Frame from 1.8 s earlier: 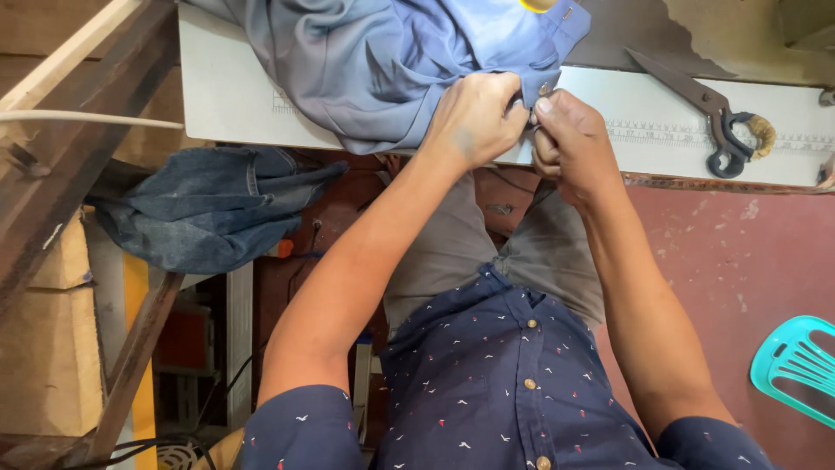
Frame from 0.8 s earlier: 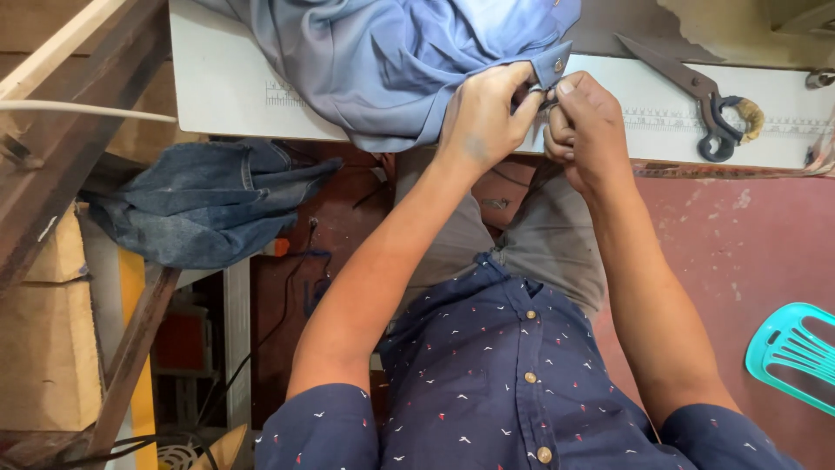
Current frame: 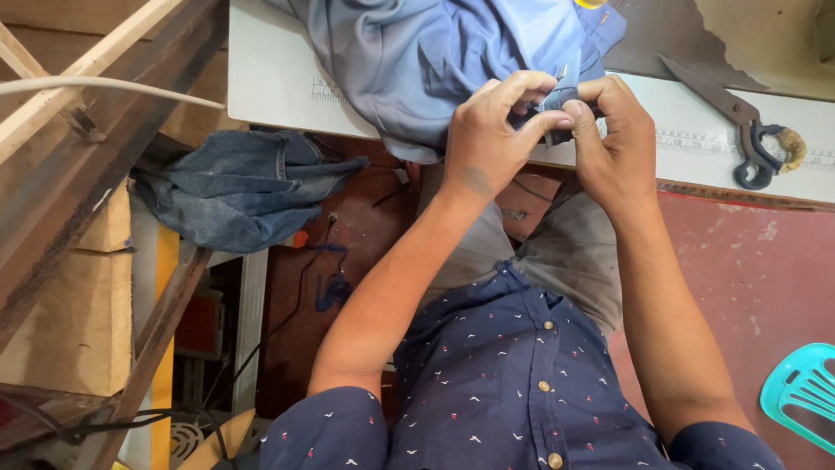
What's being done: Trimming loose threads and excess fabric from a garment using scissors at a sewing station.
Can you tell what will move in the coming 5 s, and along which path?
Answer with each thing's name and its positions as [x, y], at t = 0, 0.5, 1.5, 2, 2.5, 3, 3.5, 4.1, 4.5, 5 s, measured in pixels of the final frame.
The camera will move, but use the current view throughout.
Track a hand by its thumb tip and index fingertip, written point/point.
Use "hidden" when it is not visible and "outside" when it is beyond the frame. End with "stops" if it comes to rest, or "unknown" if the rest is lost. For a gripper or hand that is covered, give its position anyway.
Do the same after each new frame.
blue-gray garment: [431, 59] [432, 59] [427, 38] [429, 44] stops
large tailor's scissors: [744, 116] [744, 116] [743, 106] [634, 129] [603, 153] [601, 153] [604, 165] [609, 177] [611, 179] [631, 141]
left hand: [571, 119]/[552, 90] [528, 106]/[531, 104] [583, 92]/[582, 108] [578, 102]/[578, 112] [568, 109]/[574, 116] [570, 106]/[563, 120] stops
right hand: [576, 106]/[573, 117] [565, 106]/[562, 106] [676, 98]/[719, 69] [621, 119]/[643, 124] [581, 117]/[601, 118] [582, 119]/[598, 124] [588, 135]/[601, 143] [594, 143]/[609, 153] [599, 147]/[615, 155] [586, 116]/[593, 99]

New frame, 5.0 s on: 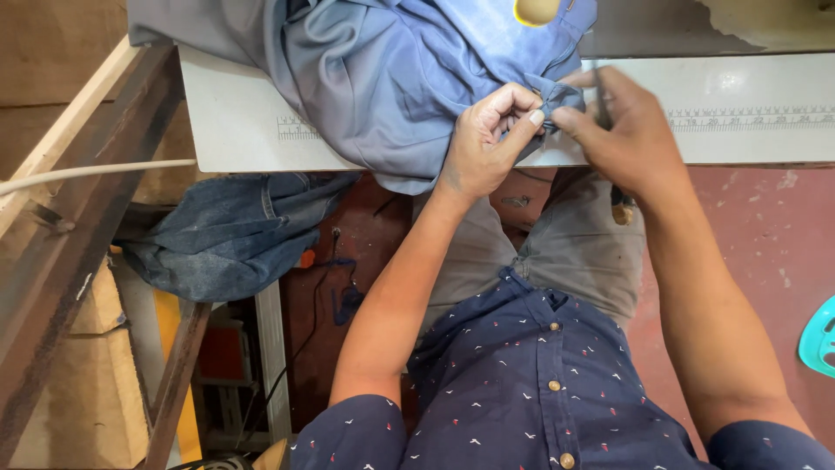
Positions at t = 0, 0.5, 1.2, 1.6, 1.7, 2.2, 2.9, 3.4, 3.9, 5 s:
large tailor's scissors: [609, 141] [603, 128] [582, 176] [576, 173] [577, 173] [578, 177] [575, 181] stops
left hand: [538, 113]/[537, 123] [536, 116]/[530, 130] [532, 114]/[531, 124] [534, 113]/[531, 124] [533, 114]/[530, 125] [533, 115]/[530, 126] [531, 112]/[526, 123] [529, 116]/[522, 127] [529, 117]/[528, 124] [530, 119]/[522, 131]
right hand: [561, 114]/[567, 93] [565, 105]/[586, 121] [562, 140]/[569, 159] [555, 139]/[572, 153] [555, 139]/[577, 149] [553, 137]/[576, 145] [551, 135]/[574, 144] stops

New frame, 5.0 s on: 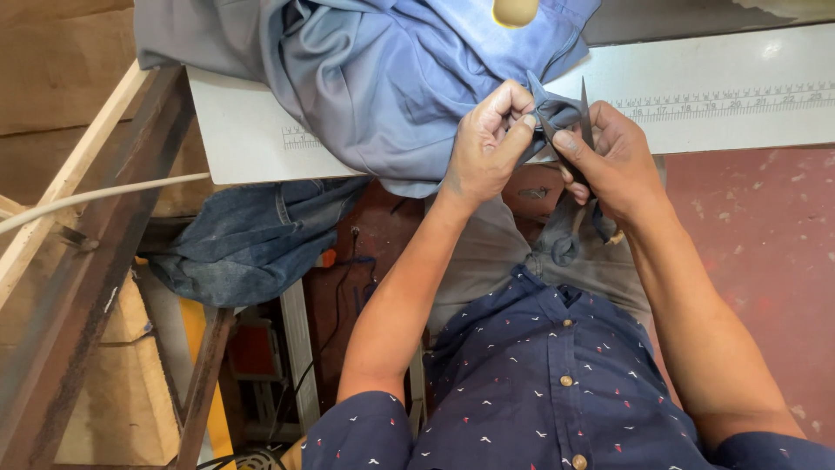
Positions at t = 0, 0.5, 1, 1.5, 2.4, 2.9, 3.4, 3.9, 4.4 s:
blue-gray garment: [380, 76] [375, 72] [372, 72] [372, 69] [369, 4] [376, 60] [376, 62] [319, 49] outside
large tailor's scissors: [586, 178] [689, 136] [722, 46] [720, 50] [720, 50] [720, 50] [720, 50] [692, 61] [764, 53]
left hand: [532, 114]/[524, 128] [531, 112]/[525, 127] [532, 108]/[526, 124] [563, 102]/[541, 117] [539, 86]/[525, 103] [532, 91]/[526, 94] [533, 82]/[530, 94] [492, 100]/[490, 109] [507, 81]/[495, 91]
right hand: [558, 133]/[578, 141] [643, 107]/[671, 104] [634, 14]/[642, 8] [565, 102]/[564, 98] [544, 91]/[552, 88] [558, 64]/[559, 76] [563, 52]/[559, 66] [621, 56]/[654, 18] [534, 105]/[544, 92]

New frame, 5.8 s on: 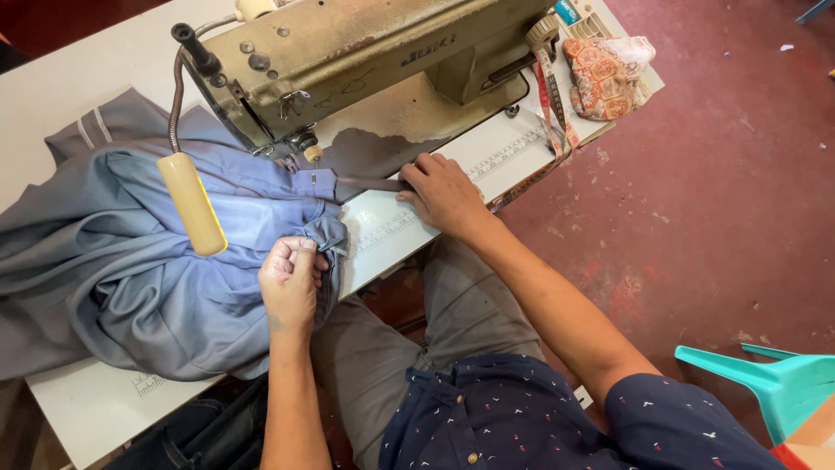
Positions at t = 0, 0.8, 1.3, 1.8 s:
blue-gray garment: [176, 258] [190, 288] stops
large tailor's scissors: [415, 188] [375, 268] [351, 246] [357, 234]
left hand: [310, 244]/[315, 249] [324, 246]/[324, 246] [315, 257]/[318, 265] [325, 246]/[331, 252]
right hand: [400, 195]/[404, 178] [363, 246]/[370, 267] [335, 243]/[341, 235] [344, 225]/[351, 214]

